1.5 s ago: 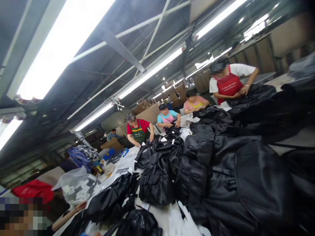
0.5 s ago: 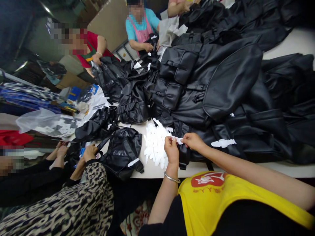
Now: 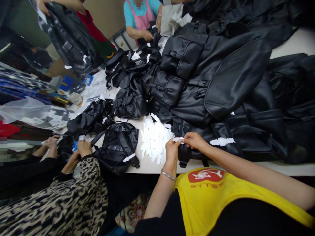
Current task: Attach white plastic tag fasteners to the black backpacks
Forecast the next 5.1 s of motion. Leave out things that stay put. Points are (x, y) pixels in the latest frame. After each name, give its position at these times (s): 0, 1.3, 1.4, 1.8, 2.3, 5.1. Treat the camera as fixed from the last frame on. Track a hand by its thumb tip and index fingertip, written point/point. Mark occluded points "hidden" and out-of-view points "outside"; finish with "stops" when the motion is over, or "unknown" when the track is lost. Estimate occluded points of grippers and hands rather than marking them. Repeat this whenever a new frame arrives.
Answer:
black leather backpack: (209, 80) (209, 80) (209, 80) (209, 80) (209, 80) (218, 108)
white plastic tag fastener: (179, 140) (181, 139) (180, 140) (181, 139) (186, 148) (186, 148)
left hand: (182, 140)/(180, 138) (178, 138)/(178, 138) (176, 137)/(178, 139) (177, 140)/(175, 141) (167, 119)/(166, 120) (199, 106)/(190, 101)
right hand: (183, 140)/(184, 142) (185, 139)/(190, 142) (185, 139)/(190, 143) (188, 148)/(189, 148) (257, 83)/(257, 81) unknown

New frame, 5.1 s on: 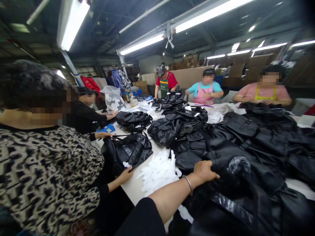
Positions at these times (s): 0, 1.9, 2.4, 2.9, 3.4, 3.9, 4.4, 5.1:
black leather backpack: (239, 193) hidden (240, 211) (261, 219) (249, 209) (240, 197) (227, 201) (228, 195)

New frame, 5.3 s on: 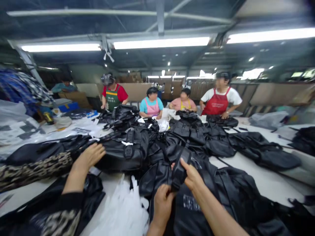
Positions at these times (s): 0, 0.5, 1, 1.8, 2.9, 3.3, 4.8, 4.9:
black leather backpack: (194, 200) (186, 180) (190, 193) (195, 214) (195, 211) (198, 214) (196, 185) (197, 204)
right hand: (180, 159)/(177, 163) (177, 172)/(174, 176) (176, 175)/(174, 181) (186, 166)/(186, 168) (185, 168)/(185, 172) (189, 157)/(189, 161) (187, 166)/(187, 176) (182, 203)/(176, 209)

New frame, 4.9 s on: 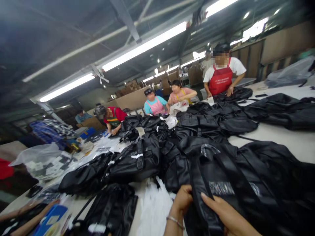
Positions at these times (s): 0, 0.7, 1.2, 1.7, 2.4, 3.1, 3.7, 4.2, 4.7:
black leather backpack: (217, 187) (227, 194) (225, 199) (214, 197) (213, 188) (211, 194) (217, 190) stops
white plastic tag fastener: hidden hidden hidden hidden hidden (188, 191) (204, 220) (202, 217) (188, 210)
left hand: (201, 195)/(203, 194) (203, 206)/(206, 198) (208, 223)/(209, 232) (207, 224)/(203, 227) (209, 225)/(208, 222) (194, 220)/(193, 218) (188, 208)/(188, 203) (191, 212)/(187, 204) (191, 214)/(187, 207)
right hand: (199, 189)/(196, 196) outside outside (186, 205)/(185, 206) (172, 212)/(175, 214) (187, 196)/(194, 202) (191, 211)/(198, 213) (193, 213)/(202, 216) (201, 221)/(204, 220)

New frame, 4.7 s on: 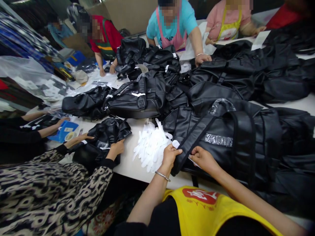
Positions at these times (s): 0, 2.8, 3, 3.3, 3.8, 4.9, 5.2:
black leather backpack: (218, 143) (229, 118) (222, 140) (219, 142) stops
left hand: (184, 152)/(181, 147) (169, 70)/(170, 78) (175, 107)/(176, 110) (175, 146)/(177, 146) (175, 143)/(176, 144) (177, 141)/(177, 142) (173, 140)/(174, 142)

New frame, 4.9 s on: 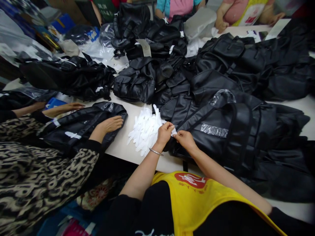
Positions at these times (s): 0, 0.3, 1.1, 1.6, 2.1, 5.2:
black leather backpack: (216, 131) (215, 131) outside (253, 138) (262, 136) (266, 136)
white plastic tag fastener: (174, 132) (172, 132) (178, 131) (182, 131) (182, 131) hidden
left hand: (173, 128)/(173, 129) (169, 127)/(170, 129) outside/(294, 103) (283, 122)/(274, 121) (279, 141)/(272, 138) unknown
right hand: (174, 135)/(177, 139) (174, 136)/(176, 139) outside (275, 85)/(279, 87) (296, 83)/(305, 85) (263, 183)/(257, 178)

